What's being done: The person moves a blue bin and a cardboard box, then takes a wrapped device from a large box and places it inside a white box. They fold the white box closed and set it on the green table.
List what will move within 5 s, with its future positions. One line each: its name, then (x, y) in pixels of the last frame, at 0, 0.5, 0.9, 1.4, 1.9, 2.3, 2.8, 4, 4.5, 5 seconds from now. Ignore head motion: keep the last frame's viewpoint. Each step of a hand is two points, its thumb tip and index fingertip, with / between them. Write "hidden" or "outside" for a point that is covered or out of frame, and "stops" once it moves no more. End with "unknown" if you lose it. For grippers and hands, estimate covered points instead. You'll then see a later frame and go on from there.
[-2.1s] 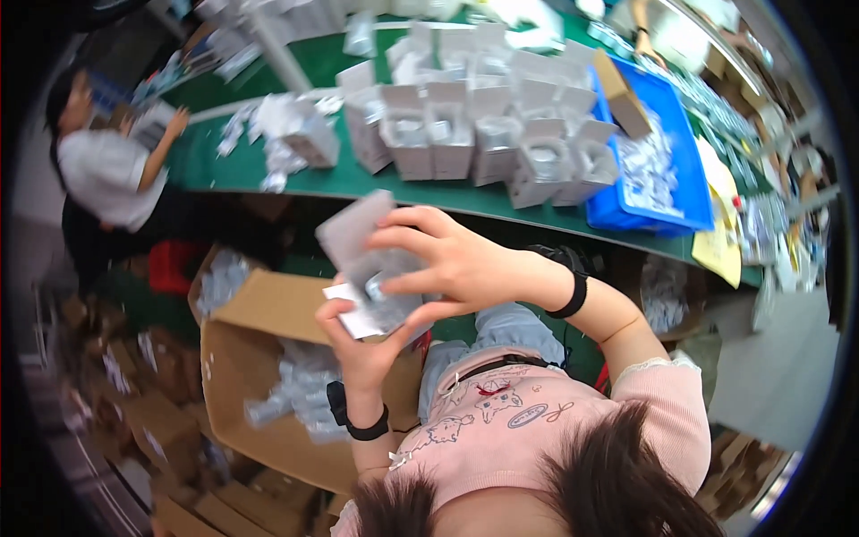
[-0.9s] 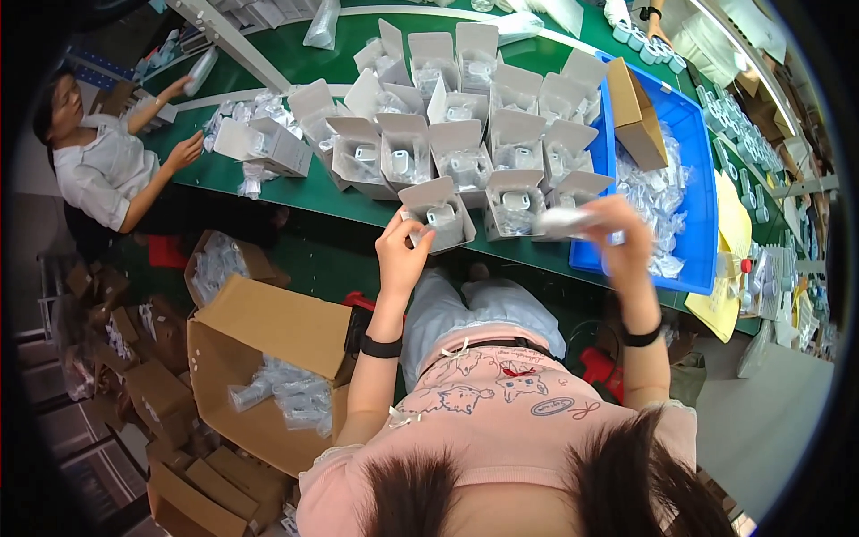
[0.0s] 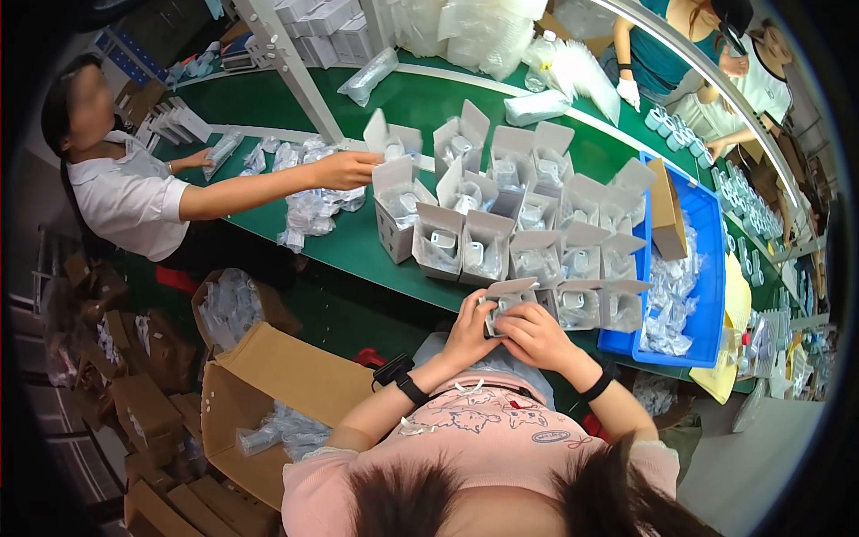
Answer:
open white product box: (510, 303) (334, 276) (345, 191) (355, 190) stops
open white product box: (400, 212) (400, 212) (400, 212) (405, 212) (319, 201) (365, 222) (410, 232) (390, 212) (395, 194) (395, 194)
left hand: (503, 335)/(493, 305) (348, 306)/(314, 276) (361, 215)/(330, 188) (405, 258)/(375, 230) (351, 251)/(310, 214) (246, 102)/(268, 72) (331, 146)/(323, 97) (414, 263)/(389, 234) (407, 259)/(394, 253) (414, 244)/(436, 238)
right hand: (506, 343)/(502, 324) (540, 354)/(531, 342) (525, 353)/(520, 343) (546, 360)/(539, 352) (463, 337)/(450, 308) (417, 215)/(432, 139) (414, 218)/(436, 141) (527, 344)/(521, 336) (608, 352)/(590, 350) (597, 328)/(578, 315)

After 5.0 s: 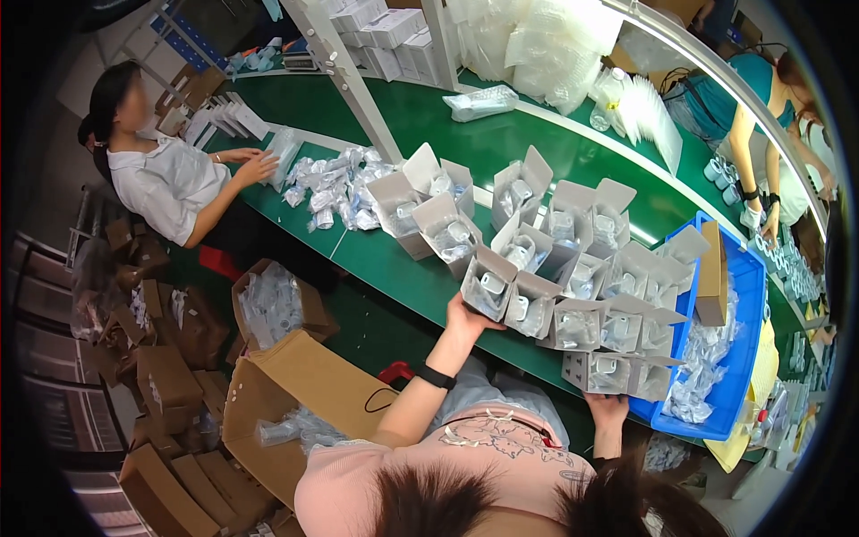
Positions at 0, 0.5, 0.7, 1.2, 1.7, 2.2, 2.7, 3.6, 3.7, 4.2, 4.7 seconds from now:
open white product box: (489, 285) (481, 275) (474, 271) (488, 277) stops
open white product box: (599, 372) (600, 373) (602, 370) (596, 375) (602, 397) (612, 402) (619, 395) (620, 394) (622, 397) (620, 397) (615, 399)
left hand: (461, 282)/(483, 276) (452, 268)/(475, 263) (455, 289)/(468, 289) (551, 364)/(544, 338) (581, 395)/(581, 358) (570, 389)/(568, 358) (567, 386)/(584, 380) (570, 384)/(588, 376) (578, 382)/(592, 372) (570, 379)/(585, 366) (565, 377)/(575, 361)
right hand: (626, 385)/(610, 368) (611, 379)/(601, 357) (603, 378)/(596, 361) (580, 380)/(583, 367) (581, 393)/(593, 384) (585, 407)/(601, 386) (574, 402)/(580, 392) (571, 398)/(592, 376) (570, 397)/(589, 374) (582, 399)/(600, 374) (577, 399)/(591, 375)

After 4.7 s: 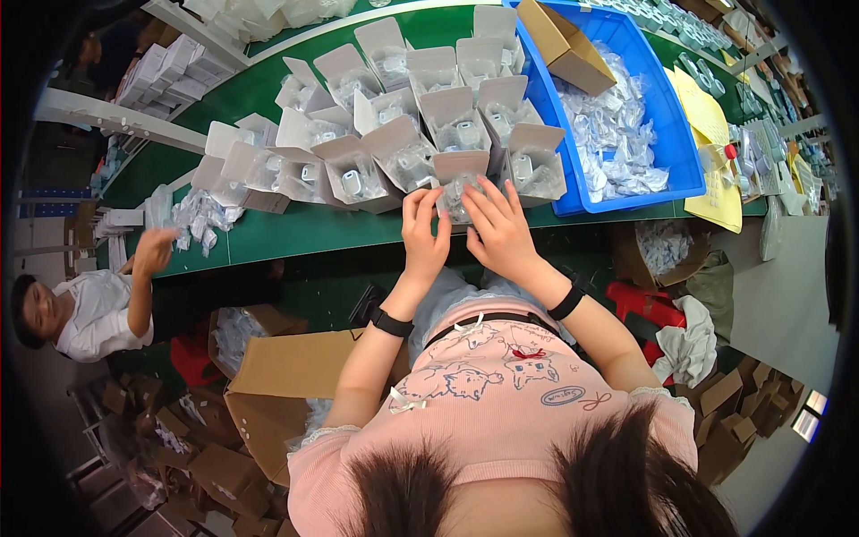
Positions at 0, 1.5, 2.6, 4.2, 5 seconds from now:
open white product box: (459, 189) (464, 192) (464, 195) (478, 183) (478, 183)
large cardboard box of wrapped devices: (285, 403) (285, 403) (285, 403) (285, 403) (322, 425)
left hand: (449, 215)/(444, 194) (471, 222)/(473, 209) (463, 211)/(460, 196) (419, 298)/(395, 289) (391, 395)/(385, 396)
right hand: (477, 229)/(468, 196) (493, 232)/(492, 196) (489, 221)/(485, 194) (497, 260)/(495, 244) (460, 310)/(450, 289)

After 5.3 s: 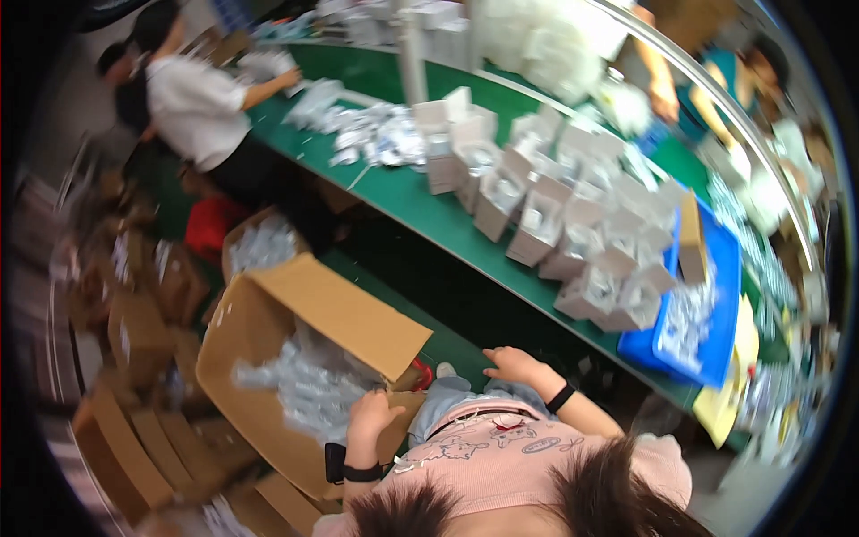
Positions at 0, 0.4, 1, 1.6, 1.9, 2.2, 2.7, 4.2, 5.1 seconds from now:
open white product box: (636, 302) (636, 302) (636, 302) (640, 304) (636, 303) (637, 291) (642, 301) (642, 301) (612, 290)
blue plastic bin: (691, 298) (691, 298) (691, 298) (691, 298) (691, 298) (691, 298) (674, 298) (662, 357) (651, 372)
small brown cardboard box with phone: (691, 239) (691, 239) (691, 239) (691, 239) (691, 239) (691, 239) (691, 239) (682, 300) (669, 319)
large cardboard box of wrapped devices: (306, 369) (303, 297) stops
left hand: (398, 411)/(382, 400) (472, 327)/(468, 292) (577, 287)/(565, 275) (625, 327)/(640, 305) (621, 317)/(630, 294) (617, 309)/(633, 285) (630, 363)/(626, 349) (628, 359)/(613, 372) (594, 343)/(610, 324)
right hand: (486, 372)/(486, 351) (525, 348)/(526, 323) (652, 327)/(656, 320) (646, 330)/(657, 313) (639, 326)/(647, 305) (634, 320)/(641, 301) (685, 386)/(691, 398) (671, 442)/(670, 434) (658, 465)/(658, 456)

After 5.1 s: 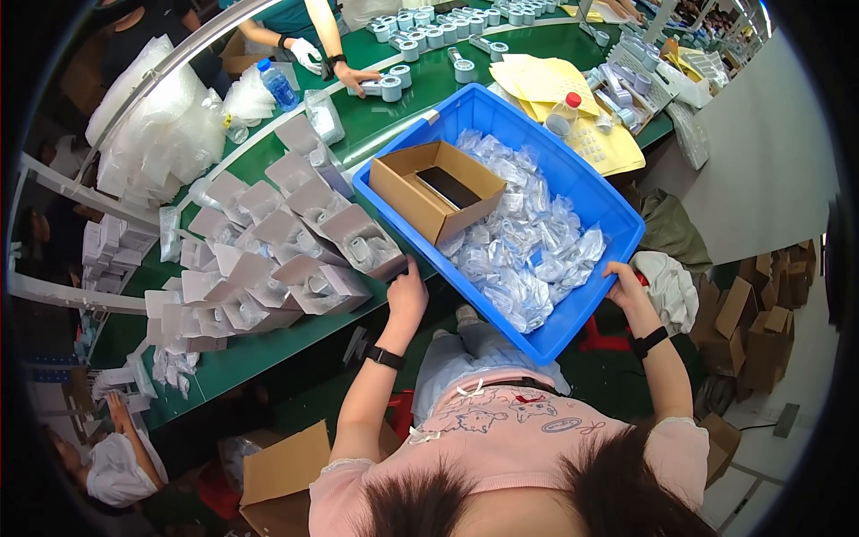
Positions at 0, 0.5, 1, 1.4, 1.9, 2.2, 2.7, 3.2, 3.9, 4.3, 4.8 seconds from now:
open white product box: (366, 244) (359, 286) stops
blue plastic bin: (499, 222) (503, 216) (509, 224) (516, 227) (556, 228) (569, 219) (535, 217) (525, 216) (457, 193) (442, 181) (435, 179)
small brown cardboard box with phone: (436, 191) (441, 191) (442, 198) (437, 202) (473, 232) (485, 255) (446, 251) (429, 239) (422, 219) (461, 185) (467, 179)
left hand: (417, 283)/(408, 256) (434, 256)/(430, 246) (424, 132)/(399, 118) (398, 145)/(388, 136) (420, 180)/(407, 180) (407, 235)/(399, 215) (366, 302)/(358, 258) (464, 332)/(433, 294) (442, 263)/(390, 232) (436, 238)/(393, 202) (415, 234)/(364, 202)
right hand: (605, 270)/(597, 260) (602, 276)/(597, 266) (573, 299)/(581, 285) (604, 281)/(609, 260) (673, 250)/(671, 224) (695, 203)/(694, 181) (671, 172)/(668, 154) (628, 147)/(613, 127) (505, 116)/(495, 117) (510, 124)/(501, 125) (517, 119)/(514, 121)

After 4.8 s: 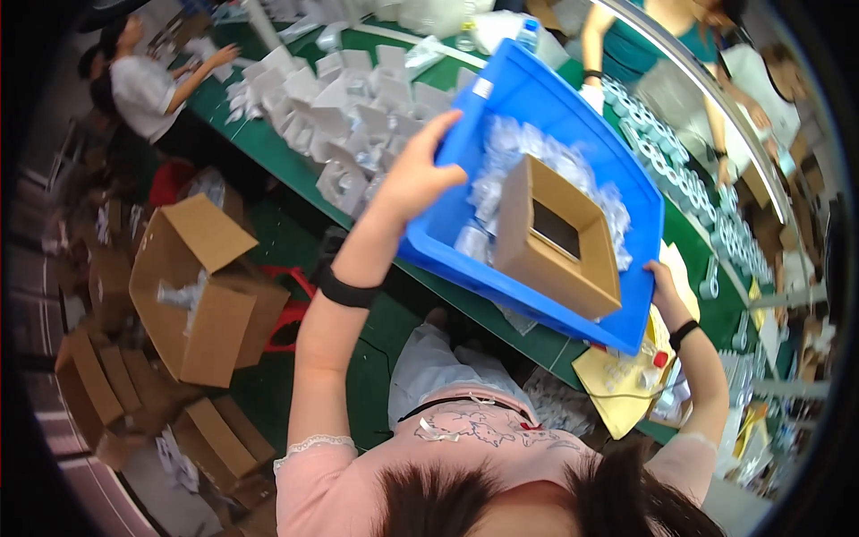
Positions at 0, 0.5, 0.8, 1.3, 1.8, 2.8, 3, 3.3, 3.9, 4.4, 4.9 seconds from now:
blue plastic bin: (537, 208) (549, 206) (550, 206) (543, 223) (564, 223) (640, 236) (661, 240) (649, 233) (611, 221) (582, 217) (579, 218)
small brown cardboard box with phone: (557, 239) (564, 250) (567, 249) (541, 255) (538, 236) (547, 235) stops
yellow sticker sheets: (675, 275) (675, 275) (675, 275) (675, 275) (675, 275) (668, 266) (683, 275) (731, 303) (694, 336) stops
bubble wrap piece: (658, 233) (658, 233) (658, 233) (658, 233) (658, 233) (658, 233) (658, 233) (658, 233) (658, 233) (647, 266) (654, 278)
left hand: (459, 175)/(461, 116) (454, 204)/(463, 143) (461, 200)/(470, 138) (462, 213)/(468, 179) (565, 324)/(591, 295) (623, 347)/(647, 329) (653, 334)/(675, 319) (651, 323)/(669, 308) (634, 336)/(652, 315) (621, 350)/(641, 318) (621, 351)/(634, 326)
right hand: (645, 263)/(641, 263) (658, 274)/(655, 276) (662, 277)/(659, 279) (656, 265)/(652, 268) (665, 278)/(666, 271) (640, 285)/(642, 267) (680, 269)/(680, 262) (746, 328)/(749, 317) (705, 323)/(716, 299) (642, 264)/(650, 237) (645, 276)/(644, 252)

